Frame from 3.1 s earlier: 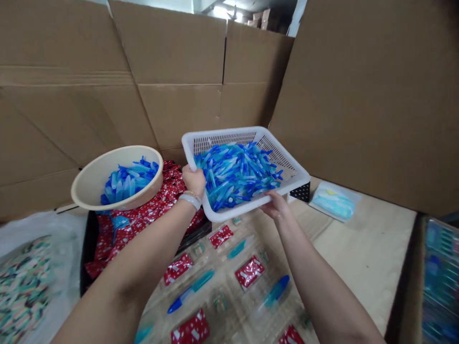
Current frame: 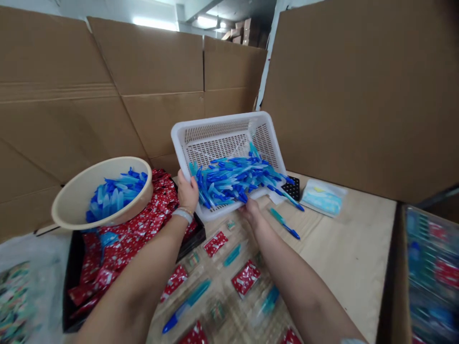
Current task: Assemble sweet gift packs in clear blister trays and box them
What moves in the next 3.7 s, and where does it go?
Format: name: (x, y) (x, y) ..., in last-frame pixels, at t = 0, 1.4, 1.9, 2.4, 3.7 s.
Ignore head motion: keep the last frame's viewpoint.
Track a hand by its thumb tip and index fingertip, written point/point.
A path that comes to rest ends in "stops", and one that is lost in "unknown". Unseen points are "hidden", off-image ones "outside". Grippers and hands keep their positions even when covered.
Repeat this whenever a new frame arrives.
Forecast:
white plastic basket of blue pens: (229, 164) (226, 176) stops
bunch of blue pens: hidden hidden hidden (212, 178) outside
left hand: (193, 179)/(184, 168) (226, 198)/(224, 190) (221, 191)/(222, 185) (221, 177)/(220, 174) (120, 309)/(120, 294)
right hand: (242, 192)/(243, 192) (283, 181)/(280, 181) (273, 178)/(271, 177) (295, 233)/(290, 226) (158, 294)/(186, 277)

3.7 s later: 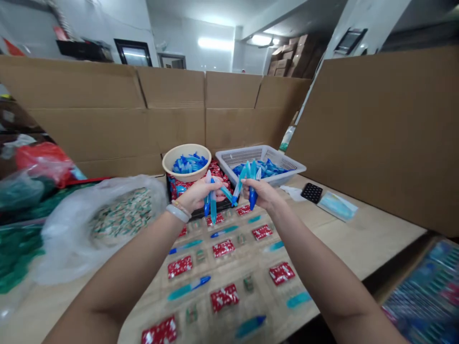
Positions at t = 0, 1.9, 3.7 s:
bunch of blue pens: (214, 199) (131, 251) hidden
bunch of blue pens: (249, 183) (150, 256) outside
left hand: (225, 185)/(223, 182) (135, 227)/(136, 233) unknown
right hand: (240, 181)/(246, 185) (129, 263)/(141, 250) outside

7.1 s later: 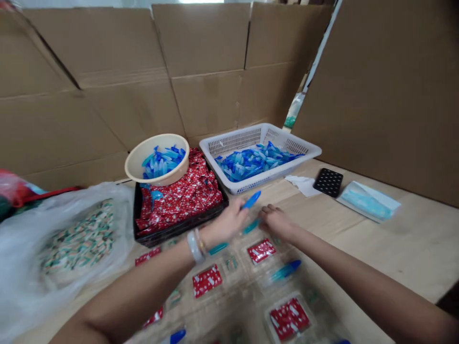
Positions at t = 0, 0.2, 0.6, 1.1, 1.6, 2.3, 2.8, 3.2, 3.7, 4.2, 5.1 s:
teal pen with blue cap: (248, 204) (240, 220) (241, 222) (258, 221) (242, 237) hidden hidden hidden hidden hidden hidden
capless teal pen: (250, 226) (250, 226) (251, 226) (303, 204) (184, 169) hidden hidden hidden hidden hidden hidden
left hand: (247, 204)/(249, 204) (240, 230)/(243, 228) (242, 231)/(247, 227) (258, 236)/(261, 225) (239, 257)/(249, 244) outside unknown
right hand: (262, 224)/(260, 220) (263, 223)/(259, 219) (258, 215)/(257, 214) (321, 188)/(325, 189) (197, 155)/(207, 155) outside outside unknown

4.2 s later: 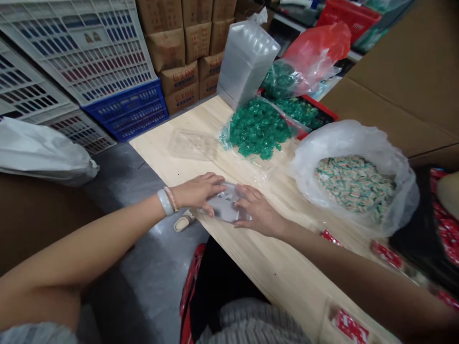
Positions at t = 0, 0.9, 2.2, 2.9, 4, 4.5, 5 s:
short stack of clear blister trays: (225, 203) (228, 195) (219, 192) (225, 186) (219, 179) stops
clear blister tray: (194, 145) (201, 145) (207, 116) stops
clear blister tray: hidden (287, 200) hidden (286, 217) stops
clear blister tray: hidden hidden hidden hidden (247, 232) (244, 235) (259, 243)
left hand: (216, 212)/(227, 191) (200, 170)/(202, 153) (211, 206)/(224, 182) (210, 201)/(216, 196) (238, 251)/(238, 257) (237, 249)/(236, 254) (255, 216)/(235, 181)
right hand: (235, 225)/(235, 207) (295, 233)/(286, 234) (230, 212)/(224, 192) (226, 207)/(223, 206) (251, 252)/(253, 257) (254, 255)/(245, 253) (264, 251)/(267, 255)

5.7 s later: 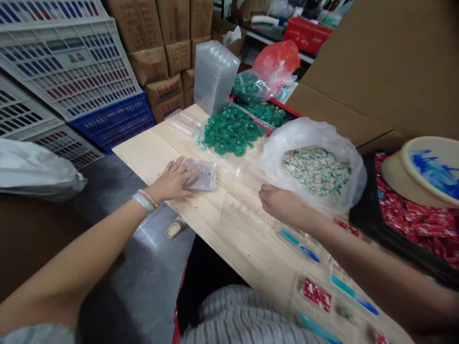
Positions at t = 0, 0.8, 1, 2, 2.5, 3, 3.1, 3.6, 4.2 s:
short stack of clear blister trays: (199, 176) (183, 178) (184, 178) (186, 167) (183, 168) (176, 163) (180, 162) (185, 165) (186, 165)
clear blister tray: (245, 191) (232, 217) stops
clear blister tray: hidden hidden hidden hidden hidden (179, 157) (218, 149) (240, 197) (240, 197)
left hand: (195, 193)/(197, 168) (178, 189)/(184, 177) (177, 187)/(185, 176) (180, 186)/(187, 161) (176, 178)/(186, 162) (171, 171)/(165, 140) (173, 174)/(171, 140) (181, 175)/(191, 158) (181, 176)/(191, 159)
right hand: (267, 202)/(267, 207) (192, 189)/(188, 180) (192, 188)/(188, 180) (215, 207)/(213, 204) (187, 177)/(189, 177) (195, 165)/(191, 168) (222, 187)/(219, 192) (187, 174)/(186, 175) (189, 173)/(190, 175)

